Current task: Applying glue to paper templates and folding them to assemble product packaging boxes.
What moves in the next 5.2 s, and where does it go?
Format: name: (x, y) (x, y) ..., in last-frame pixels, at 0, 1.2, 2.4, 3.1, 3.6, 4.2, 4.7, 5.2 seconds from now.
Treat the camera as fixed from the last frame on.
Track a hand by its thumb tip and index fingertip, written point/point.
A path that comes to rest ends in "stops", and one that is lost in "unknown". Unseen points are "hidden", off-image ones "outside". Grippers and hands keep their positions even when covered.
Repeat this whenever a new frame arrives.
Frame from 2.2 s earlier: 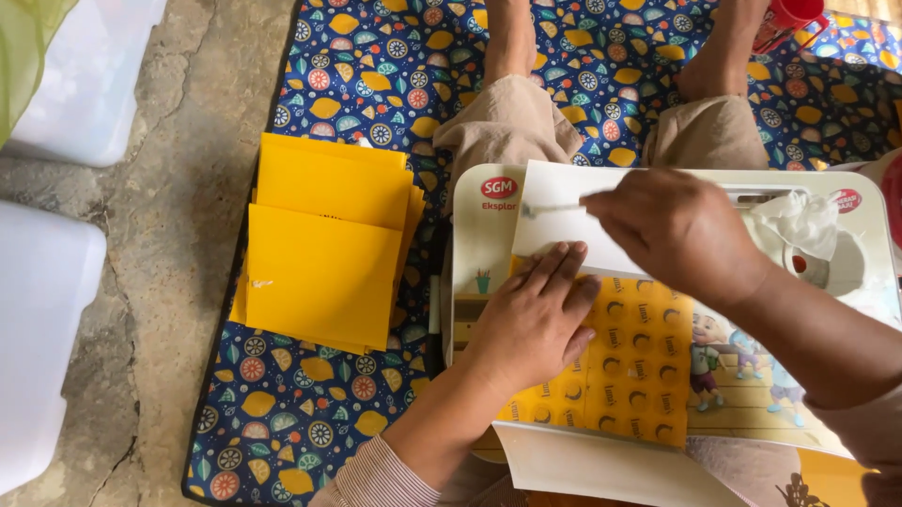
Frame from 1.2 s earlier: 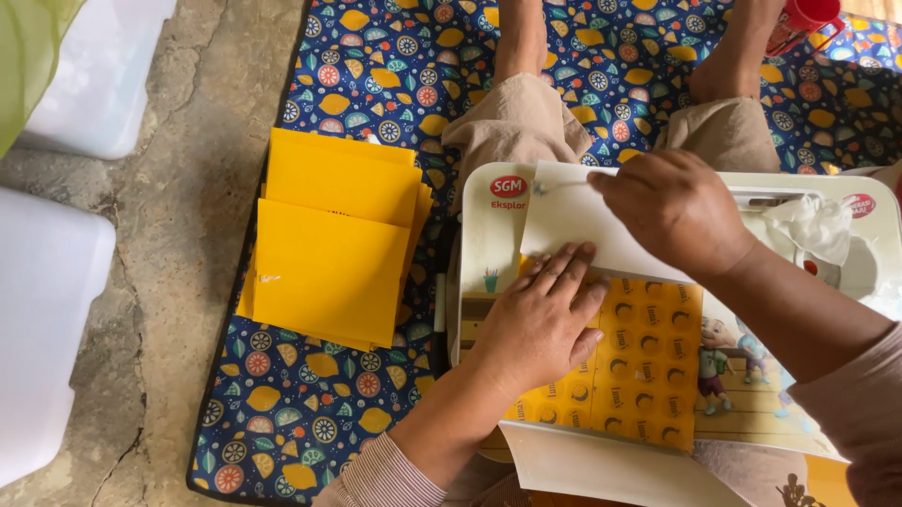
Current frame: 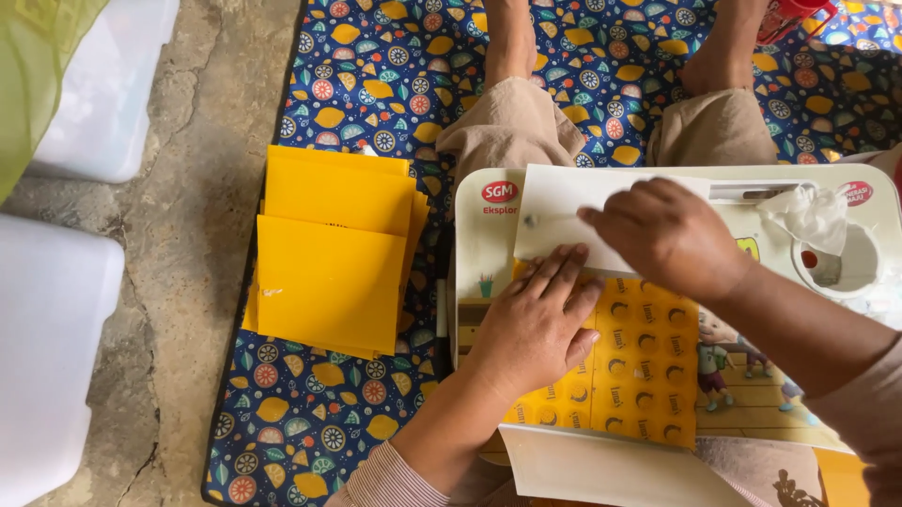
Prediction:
thin glue brush: (564, 217) (702, 190) (726, 201) (720, 257) (717, 282) outside outside outside
yellow box template with white flaps and patterned panel: (609, 345) (610, 348) (603, 352) (599, 350) (601, 348) (605, 351) (597, 332) (629, 350)
left hand: (595, 328)/(593, 279) (597, 331)/(597, 282) (592, 333)/(595, 284) (591, 331)/(594, 285) (592, 330)/(595, 280) (577, 339)/(582, 274) (562, 336)/(552, 252) (575, 308)/(550, 220)
right hand: (597, 219)/(593, 214) (766, 190)/(746, 181) (775, 196)/(766, 196) (770, 259)/(769, 262) (768, 297)/(764, 287) outside outside outside

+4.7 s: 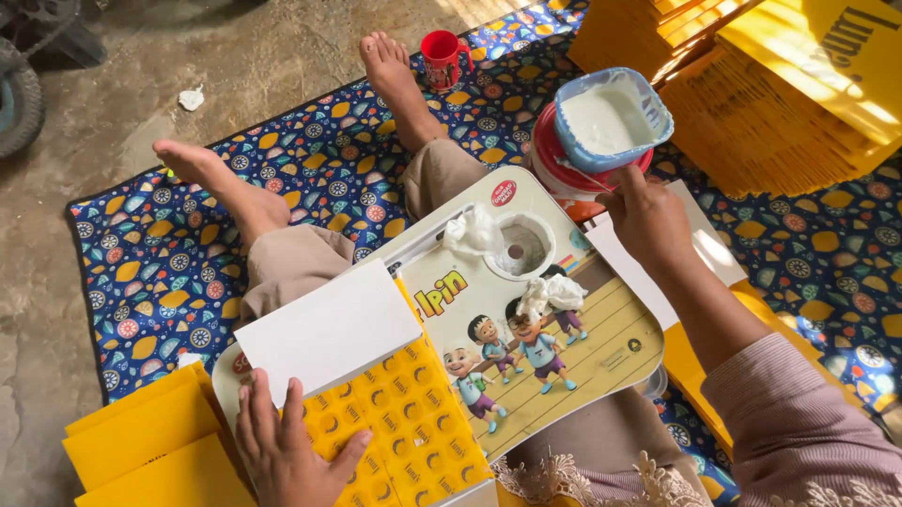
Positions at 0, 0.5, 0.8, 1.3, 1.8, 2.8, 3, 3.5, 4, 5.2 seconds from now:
thin glue brush: (585, 175) (580, 193) (579, 206) stops
yellow box template with white flaps and patterned panel: (388, 415) (357, 445) (368, 446) (342, 465) (324, 491) (385, 453) (372, 447) (343, 464) (372, 440) (379, 433)
left hand: (366, 436)/(297, 383) (291, 441)/(222, 391) (180, 454)/(210, 375) outside/(239, 418) outside/(252, 431) outside/(381, 442) outside/(376, 438) outside (352, 465)/(334, 399) (368, 469)/(342, 396)
right hand: (605, 193)/(619, 180) (613, 206)/(620, 189) (489, 251)/(457, 237) (439, 342)/(398, 331) (428, 417)/(388, 351) (344, 256)/(350, 323) (338, 302)/(347, 367) (328, 452)/(329, 434) (398, 504)/(347, 426) (438, 500)/(402, 396)

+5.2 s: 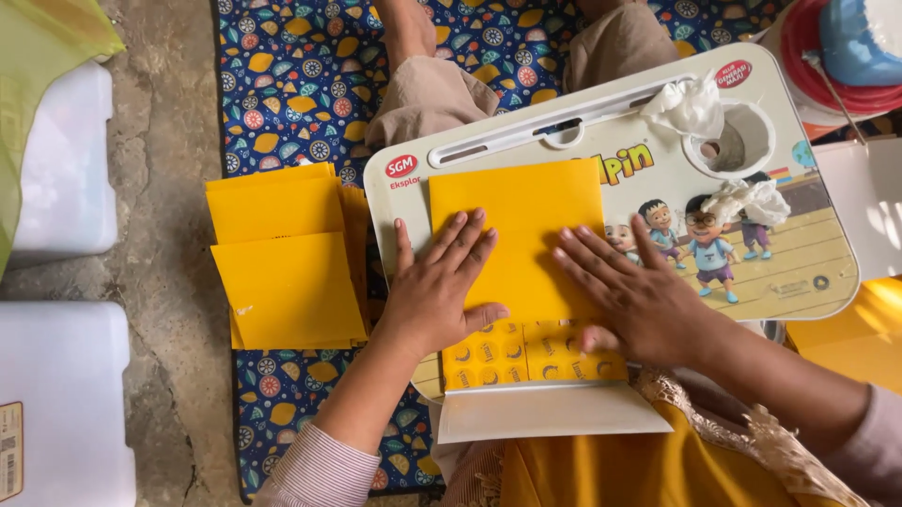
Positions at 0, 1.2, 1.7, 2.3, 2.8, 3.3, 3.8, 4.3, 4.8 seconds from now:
yellow box template with white flaps and patterned panel: (526, 279) (547, 229) (548, 224) (522, 235) (522, 224) (519, 223) stops
large crumpled white tissue: (686, 107) (686, 107) (686, 107) (686, 107) (686, 107) (686, 107) (686, 107) (686, 107) (618, 161)
left hand: (505, 309)/(491, 236) (473, 292)/(447, 247) (483, 276)/(445, 218) (470, 256)/(480, 243) (463, 245)/(473, 227) (491, 288)/(465, 211) (480, 291)/(459, 218) (494, 339)/(452, 215) (495, 320)/(448, 224)
right hand: (578, 354)/(559, 253) (704, 286)/(668, 193) (708, 247)/(662, 174) (768, 458)/(716, 423) (581, 424)/(550, 342) (559, 423)/(518, 314) (564, 322)/(548, 225) (503, 380)/(471, 265) (642, 156)/(640, 105)

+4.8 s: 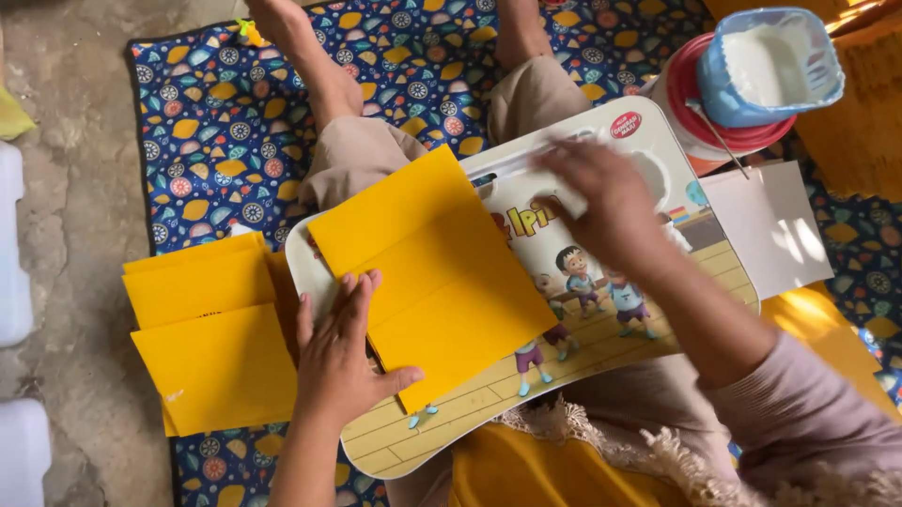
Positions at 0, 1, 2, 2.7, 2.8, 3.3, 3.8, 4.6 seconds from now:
large crumpled white tissue: (521, 218) (417, 310) (666, 214) (619, 191) stops
small crumpled white tissue: (674, 237) (674, 237) (674, 237) (646, 241) (621, 266) (493, 266) (437, 286) (471, 266)
left hand: (422, 373)/(363, 285) (422, 382)/(355, 272) (409, 350)/(354, 274) (412, 353)/(361, 279) (413, 352)/(358, 278) (411, 354)/(352, 274) (419, 363)/(350, 272) (419, 360)/(345, 271)
right hand: (533, 211)/(524, 166) (441, 341)/(426, 308) (702, 177)/(696, 165) (653, 250)/(654, 227) (641, 277)/(637, 254) (514, 261)/(494, 254) (468, 299)/(439, 289) (490, 282)/(475, 270)

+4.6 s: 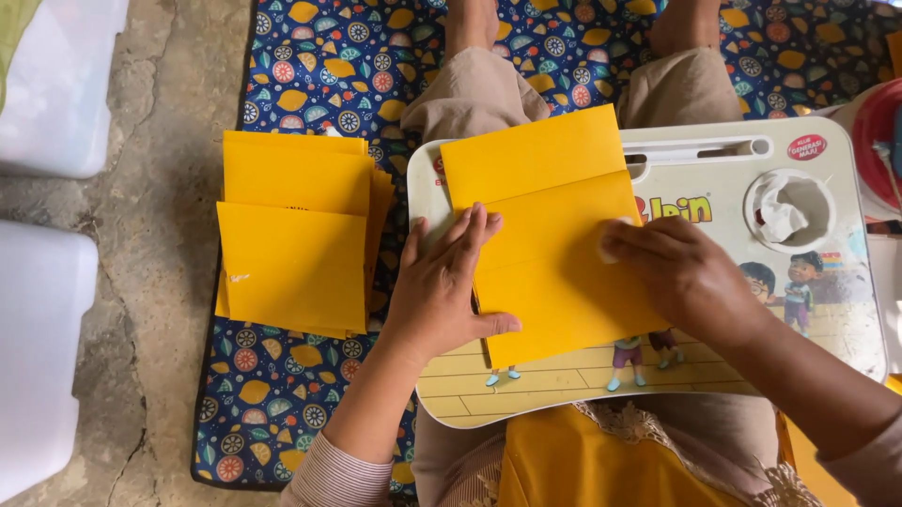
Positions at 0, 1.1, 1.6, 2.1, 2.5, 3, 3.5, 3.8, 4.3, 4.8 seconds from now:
yellow box template with white flaps and patterned panel: (552, 237) (557, 235) (553, 233) (531, 237) (534, 239) (546, 236) (551, 235) (574, 224) (516, 221) (497, 256)
small crumpled white tissue: (615, 242) hidden (486, 335) (646, 248) (684, 288) (520, 260) (510, 223) (645, 202) (595, 221) (559, 231)
left hand: (518, 321)/(482, 208) (480, 335)/(476, 204) (489, 325)/(479, 203) (521, 300)/(488, 206) (521, 300)/(489, 206) (534, 331)/(490, 204) (520, 328)/(460, 205) (507, 302)/(420, 223) (406, 305)/(374, 241) (242, 288)/(236, 286)
right hand: (627, 265)/(614, 247) (494, 336)/(483, 315) (503, 353)/(491, 343) (651, 270)/(630, 267) (686, 303)/(666, 296) (529, 275)/(522, 273) (538, 244)/(524, 233) (660, 208)/(658, 196) (624, 217)/(624, 213) (581, 231)/(579, 225)

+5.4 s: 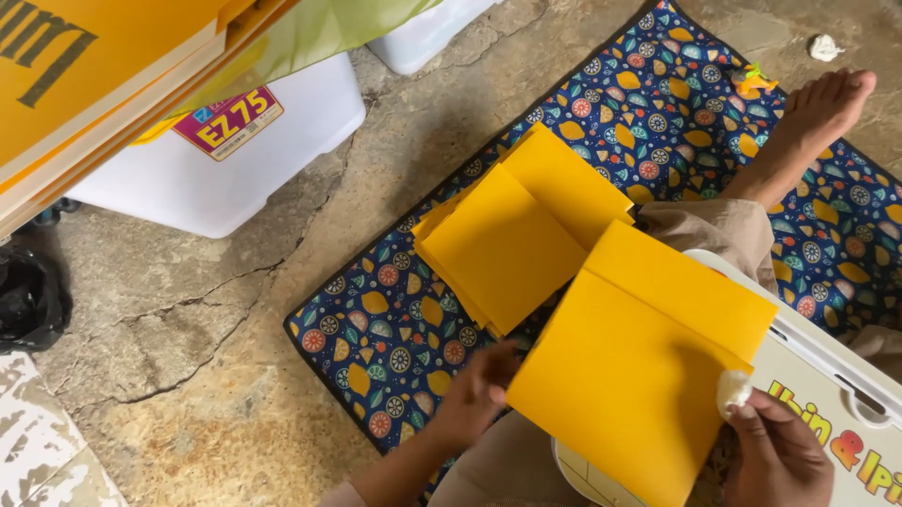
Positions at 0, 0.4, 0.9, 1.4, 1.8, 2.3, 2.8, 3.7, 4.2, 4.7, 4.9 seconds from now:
yellow box template with white flaps and patterned panel: (641, 363) (557, 274) (529, 241) (518, 230) (513, 233) (515, 233) (527, 217) stops
small crumpled white tissue: (733, 390) (696, 360) (663, 375) (665, 383) (664, 384) outside outside outside outside hidden hidden
left hand: (501, 386)/(508, 345) (471, 271)/(454, 244) (527, 258)/(514, 219) (581, 233)/(550, 185) (579, 237)/(548, 187) (525, 184)/(526, 161) outside outside outside outside (775, 502)/(761, 397)
right hand: (743, 414)/(745, 406) (709, 386)/(701, 370) (674, 396)/(664, 381) (677, 404)/(665, 391) (678, 405)/(667, 391) outside outside outside unknown

